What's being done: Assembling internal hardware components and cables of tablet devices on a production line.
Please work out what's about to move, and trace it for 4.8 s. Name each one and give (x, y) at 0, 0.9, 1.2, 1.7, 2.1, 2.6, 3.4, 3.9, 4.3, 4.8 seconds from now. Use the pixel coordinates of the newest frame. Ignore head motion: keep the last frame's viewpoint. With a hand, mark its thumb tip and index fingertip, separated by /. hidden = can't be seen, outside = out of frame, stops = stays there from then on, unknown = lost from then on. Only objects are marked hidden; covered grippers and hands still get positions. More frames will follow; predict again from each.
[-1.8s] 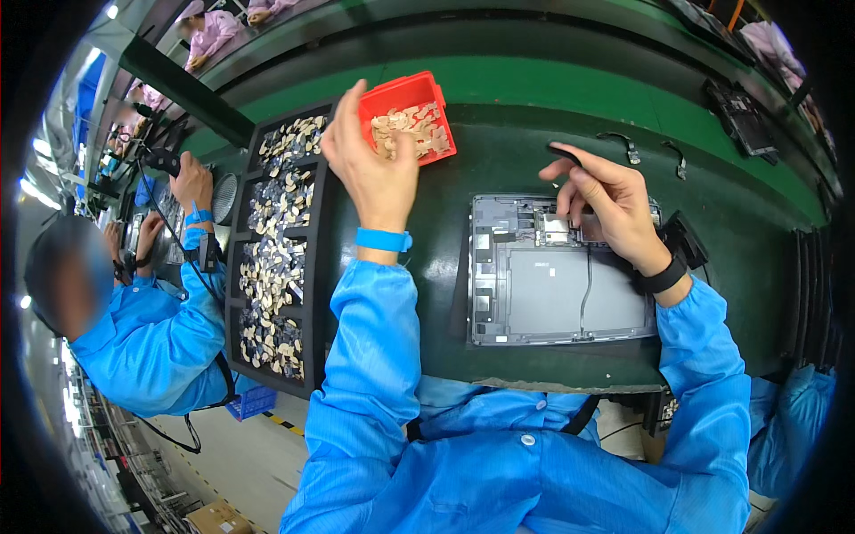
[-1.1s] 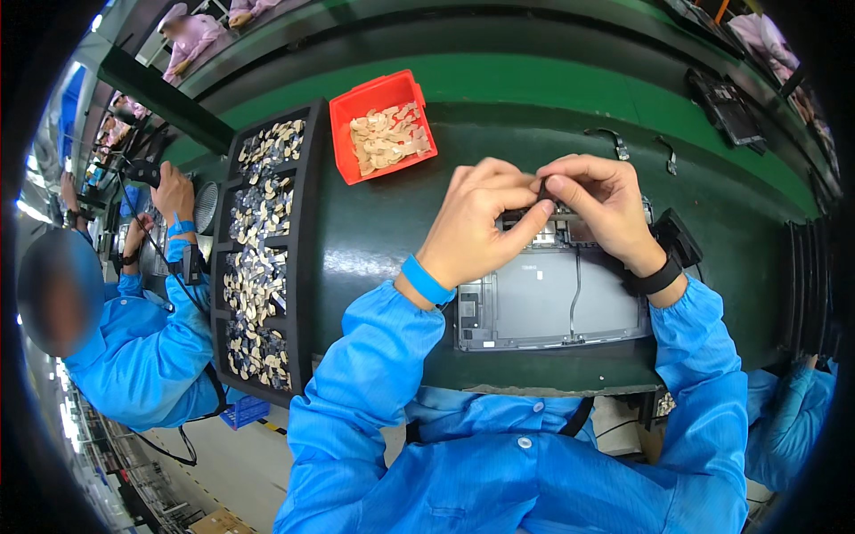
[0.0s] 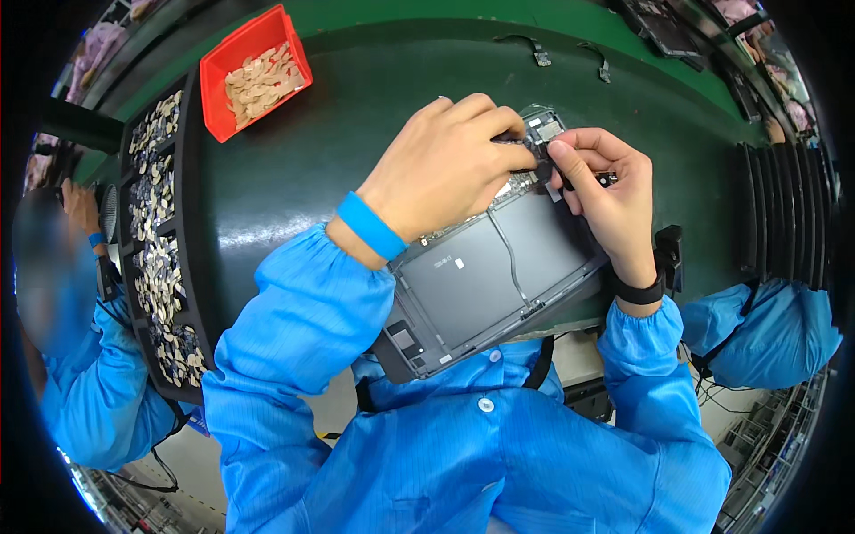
open grey tablet chassis: (484, 254) (486, 253) (487, 251) (487, 251) (487, 251) (487, 251) (493, 240) (499, 236) stops
black flex cable with small board: (572, 171) (547, 177) (547, 178) (546, 178) (544, 175) (545, 176) (579, 169) (575, 185) stops
left hand: (497, 169)/(523, 161) (493, 154)/(507, 150) (491, 153)/(508, 149) (492, 153)/(506, 148) (487, 166)/(513, 161) (483, 177)/(516, 168) (559, 185)/(563, 168) (553, 198)/(559, 186) (556, 193)/(564, 179) (561, 194)/(568, 181)
right hand: (553, 145)/(550, 142) (542, 158)/(543, 164) (544, 156)/(543, 163) (542, 159)/(543, 164) (541, 161)/(542, 166) (539, 161)/(540, 165) (584, 91)/(558, 103) (574, 89)/(546, 92) stops

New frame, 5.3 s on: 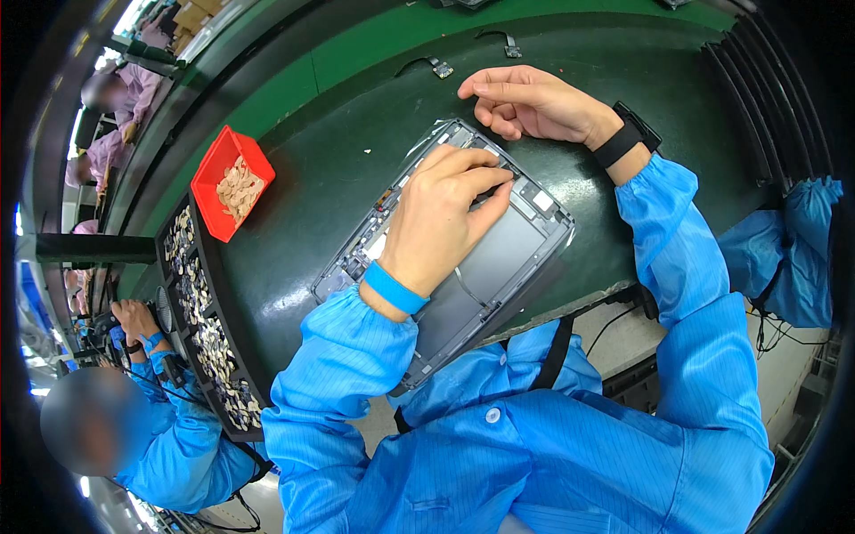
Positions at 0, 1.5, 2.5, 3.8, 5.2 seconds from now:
open grey tablet chassis: (450, 252) (446, 241) (445, 248) outside hidden
left hand: (502, 190)/(504, 174) (522, 279)/(492, 201) (544, 238)/(537, 207) (586, 236)/(568, 238) (642, 405)/(640, 383)
right hand: (478, 87)/(458, 98) (477, 89)/(458, 98) (548, 198)/(541, 200) outside unknown

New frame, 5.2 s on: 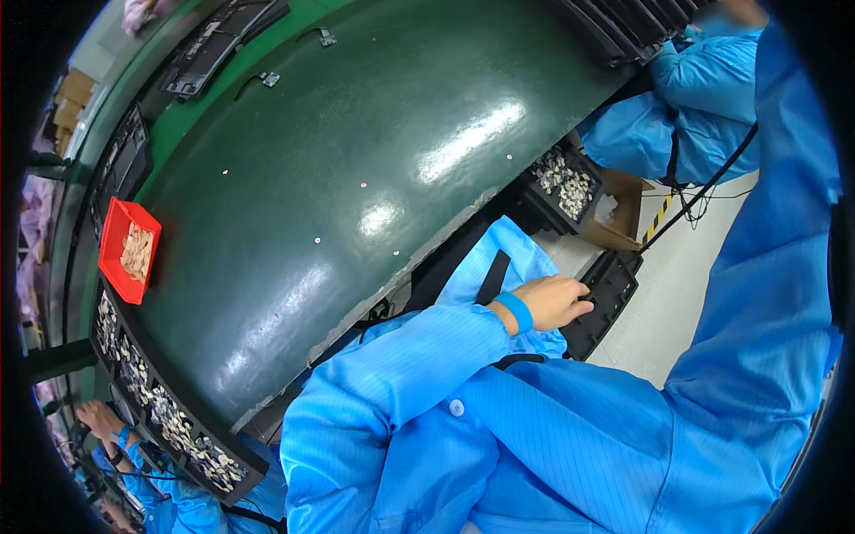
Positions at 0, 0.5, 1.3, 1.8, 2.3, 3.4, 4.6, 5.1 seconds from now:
open grey tablet chassis: (120, 160) (120, 160) (120, 160) (176, 68) (323, 60) (289, 237) stops
black flex cable with small board: hidden hidden hidden hidden hidden hidden (106, 352) (190, 166)
left hand: (587, 310)/(576, 292) (602, 231)/(595, 244) (424, 156)/(422, 156) (411, 145)/(404, 164) (443, 223)/(440, 210) (117, 361)/(120, 360) (109, 360)/(110, 361) (184, 172)/(185, 161)

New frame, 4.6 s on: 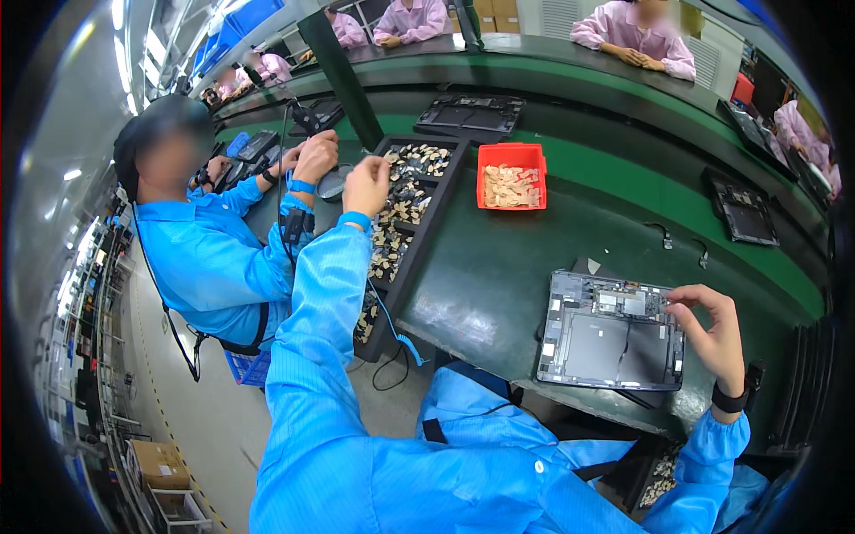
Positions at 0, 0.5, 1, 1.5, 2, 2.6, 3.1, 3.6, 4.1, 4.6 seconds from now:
open grey tablet chassis: (613, 331) (613, 331) (613, 331) (613, 331) (613, 331) (613, 331) (613, 331) (613, 331) (613, 331) (609, 354)
black flex cable with small board: (390, 159) (606, 222) (616, 234) (613, 237) (606, 242) (611, 240) (605, 248) (609, 231) (614, 237) (673, 306)
left hand: (386, 164)/(382, 164) (602, 220)/(605, 214) (613, 234)/(611, 220) (604, 230)/(603, 224) (588, 221)/(587, 219) (601, 241)/(606, 225) (603, 241)/(605, 233) (534, 167)/(536, 149) (609, 255)/(604, 257) (617, 320)/(622, 314)
right hand: (673, 310)/(672, 298) (609, 232)/(600, 229) (623, 244)/(615, 228) (617, 244)/(607, 228) (613, 248)/(602, 235) (610, 248)/(599, 238) (609, 257)/(599, 247) (616, 248)/(609, 231) (619, 235)/(609, 230) (674, 297)/(672, 298)

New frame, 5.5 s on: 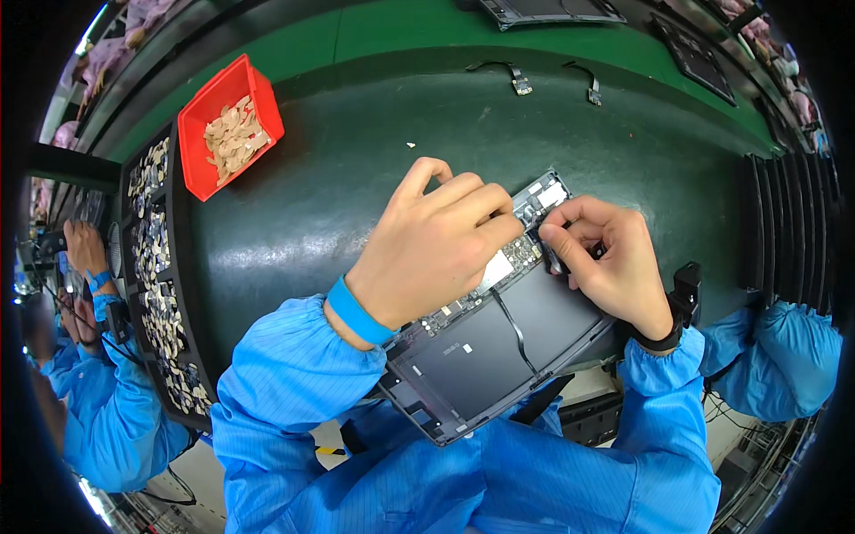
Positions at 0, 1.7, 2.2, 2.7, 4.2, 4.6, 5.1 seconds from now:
left hand: (471, 238)/(503, 231) (480, 235)/(508, 229) (486, 233)/(509, 229) (491, 232)/(509, 228) (501, 254)/(518, 240) (495, 248)/(520, 238) (500, 245)/(527, 234)

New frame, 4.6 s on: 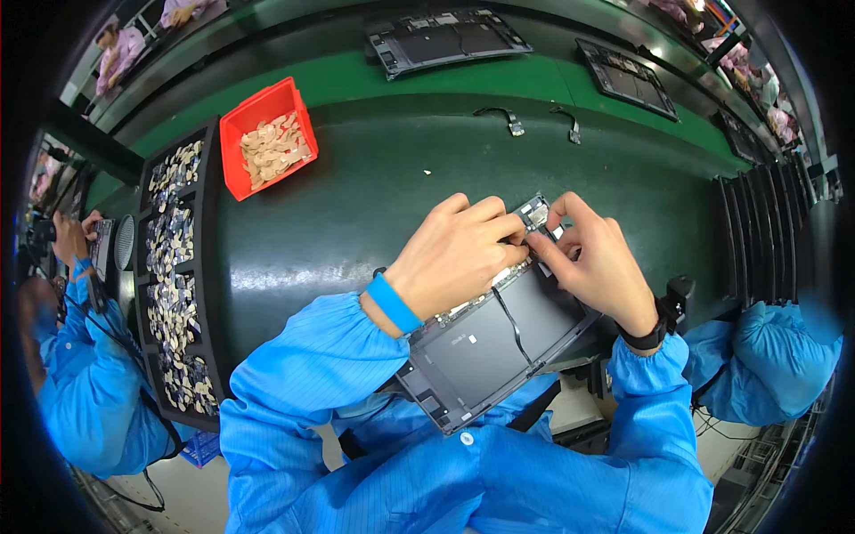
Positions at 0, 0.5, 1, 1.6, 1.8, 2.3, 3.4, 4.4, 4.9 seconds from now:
open grey tablet chassis: (494, 314) (492, 317) (492, 314) (498, 306) (493, 303) (494, 317) (666, 161) (673, 92) outside
black flex cable with small board: (540, 254) (547, 255) (547, 255) (550, 239) (538, 235) (547, 261) hidden hidden hidden
left hand: (493, 261)/(515, 253) (497, 260)/(520, 250) (493, 256)/(523, 244) (476, 229)/(523, 228) (468, 224)/(513, 221) (405, 278)/(381, 208) (562, 212)/(569, 195) (596, 281)/(587, 282) (597, 276)/(587, 276)
right hand: (541, 237)/(558, 226) (548, 145)/(575, 175) (544, 152)/(569, 178) (557, 230)/(534, 181) (542, 233)/(516, 174) (544, 222)/(547, 232) (693, 227)/(680, 213) (678, 109)/(667, 100) outside

